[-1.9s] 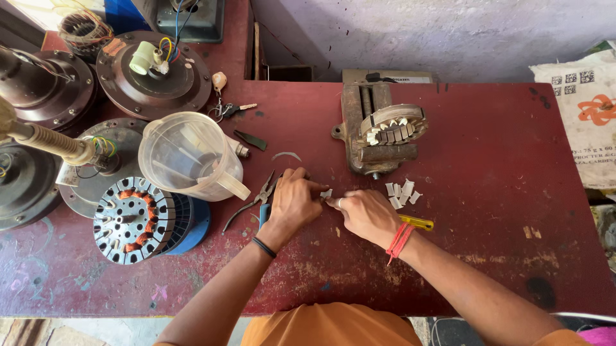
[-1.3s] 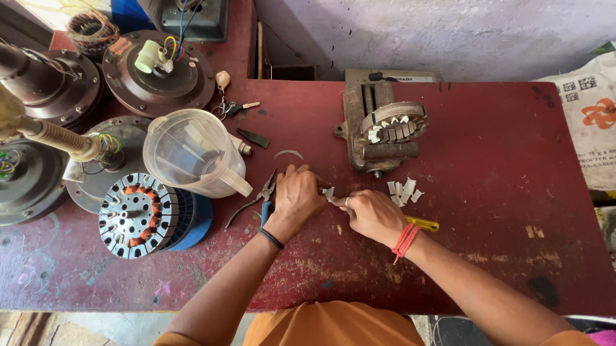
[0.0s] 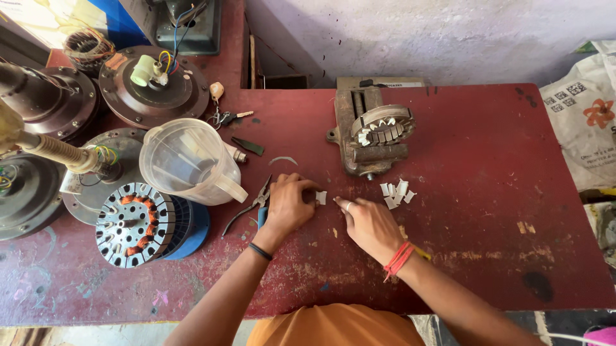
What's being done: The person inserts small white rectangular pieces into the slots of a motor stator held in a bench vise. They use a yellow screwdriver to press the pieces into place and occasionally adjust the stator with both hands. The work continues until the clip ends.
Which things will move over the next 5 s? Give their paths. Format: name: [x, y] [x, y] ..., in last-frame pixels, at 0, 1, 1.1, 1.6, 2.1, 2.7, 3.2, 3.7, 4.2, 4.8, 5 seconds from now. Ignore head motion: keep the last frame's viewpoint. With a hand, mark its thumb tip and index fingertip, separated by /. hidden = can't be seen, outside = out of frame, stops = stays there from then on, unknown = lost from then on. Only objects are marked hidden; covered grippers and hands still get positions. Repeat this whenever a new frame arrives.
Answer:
yellow screwdriver: [420, 252] [399, 211] stops
small white insulation piece: [321, 197] [336, 191] [339, 189] [349, 184] [372, 162] [374, 148] stops
left hand: [314, 203]/[318, 191] [327, 190]/[329, 189] [329, 191]/[329, 192] [335, 182]/[337, 193] [327, 193]/[323, 194] [329, 198]/[323, 198] stops
right hand: [352, 213]/[341, 201] [343, 198]/[339, 192] [344, 194]/[340, 187] [349, 194]/[353, 177] [374, 168]/[374, 163] [375, 152]/[377, 152] [373, 148]/[376, 149] [374, 147]/[377, 148] [361, 155]/[373, 150] [372, 153]/[382, 149] [372, 150]/[382, 149]

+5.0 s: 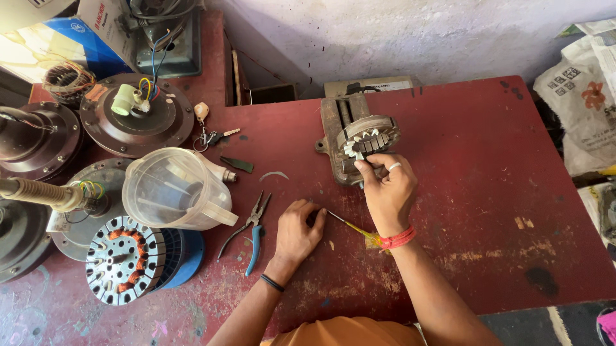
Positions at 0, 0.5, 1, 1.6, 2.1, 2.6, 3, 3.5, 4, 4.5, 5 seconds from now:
yellow screwdriver: [374, 239] [374, 239] [374, 239] [374, 239] [374, 239] [374, 239] [374, 239] [374, 239] [374, 239] [389, 262] [382, 268]
small white insulation piece: [385, 210] [385, 210] [385, 210] [385, 210] [385, 210] [385, 210] [373, 207] [326, 203] [304, 206] [303, 206] [310, 206]
left hand: [323, 211]/[317, 211] [323, 211]/[318, 211] [326, 212]/[317, 191] [353, 161]/[344, 139] [357, 158]/[351, 142] [362, 158]/[350, 139] [348, 177]/[331, 144] [322, 197]/[323, 203] [297, 202]/[294, 200] [299, 204]/[292, 201] [306, 210]/[308, 202]
right hand: [359, 160]/[369, 159] [358, 159]/[369, 161] [365, 162]/[413, 129] [363, 158]/[388, 133] [364, 156]/[386, 131] [396, 191]/[396, 187] [375, 213]/[379, 207] [328, 204]/[330, 201] [325, 214]/[327, 204] [327, 215]/[331, 206] [327, 206]/[328, 203]

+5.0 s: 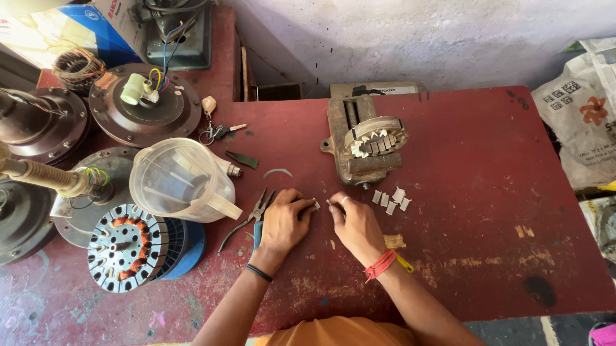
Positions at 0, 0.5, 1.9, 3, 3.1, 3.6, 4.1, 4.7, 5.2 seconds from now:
yellow screwdriver: [403, 262] [394, 250] [394, 249] [397, 250] [399, 252] [402, 255] [402, 246] [408, 242] [409, 241]
right hand: [332, 205]/[332, 202] [325, 209]/[324, 202] [329, 211]/[326, 204] [333, 220]/[331, 205] [334, 223]/[330, 210] [330, 217]/[329, 214] stops

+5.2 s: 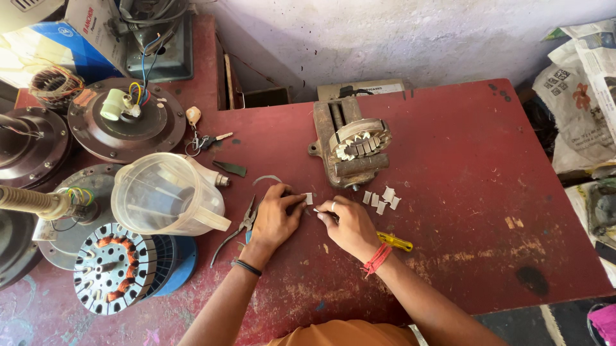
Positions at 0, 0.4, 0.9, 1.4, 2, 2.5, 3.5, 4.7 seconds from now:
yellow screwdriver: [393, 240] [392, 240] [395, 224] [390, 208] [390, 209] [390, 201] [398, 236] [390, 227]
left hand: [302, 204]/[302, 195] [300, 204]/[304, 192] [296, 200]/[305, 191] [294, 201]/[304, 189] [295, 201]/[305, 190] [295, 201]/[304, 191] [286, 201]/[301, 191] [292, 208]/[301, 198]

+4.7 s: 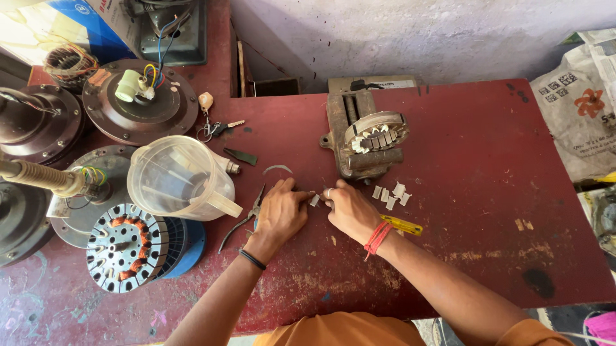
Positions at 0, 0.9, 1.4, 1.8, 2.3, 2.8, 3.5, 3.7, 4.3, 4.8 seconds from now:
yellow screwdriver: [401, 225] [406, 233] [405, 217] [401, 211] [409, 215] [403, 236] [396, 228] [394, 222] [397, 235] [398, 240]
left hand: [303, 202]/[312, 192] [304, 206]/[304, 195] [309, 212]/[314, 201] [307, 209]/[315, 201] [311, 212]/[316, 202] [309, 210]/[306, 199] [306, 203]/[310, 191] [304, 200]/[307, 191] [304, 201]/[304, 193] [306, 212]/[313, 201]
right hand: [336, 210]/[329, 201] [340, 209]/[332, 204] [335, 216]/[328, 213] [333, 216]/[328, 217] [344, 219]/[333, 215] [334, 224]/[327, 217] [328, 207]/[322, 202] [330, 209]/[322, 200] [328, 202]/[325, 200] [325, 207]/[326, 197]

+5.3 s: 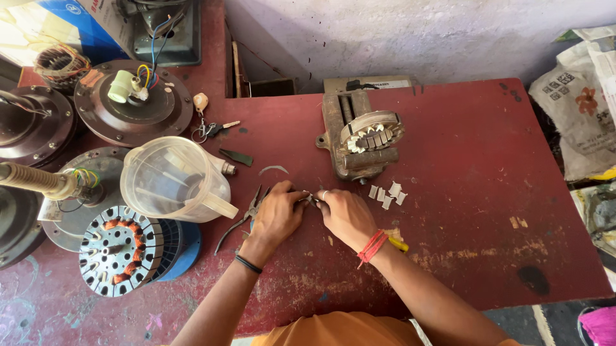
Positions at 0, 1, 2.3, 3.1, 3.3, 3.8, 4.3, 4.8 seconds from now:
yellow screwdriver: [397, 243] [392, 233] [399, 241] [423, 244] stops
small white insulation piece: [310, 199] [308, 199] [305, 194] [315, 189] [325, 190] [337, 189] [371, 159] [372, 152]
left hand: [305, 202]/[305, 193] [303, 203]/[307, 195] [307, 202]/[303, 183] [313, 186]/[317, 189] [324, 190]/[326, 182] [329, 185]/[330, 181] [313, 178]/[311, 177] [320, 191]/[317, 188]
right hand: [320, 201]/[318, 196] [325, 205]/[320, 200] [327, 210]/[323, 202] [326, 206]/[326, 185] [332, 200]/[330, 192] [338, 199]/[337, 181] [375, 161]/[375, 158] [374, 156]/[380, 154]

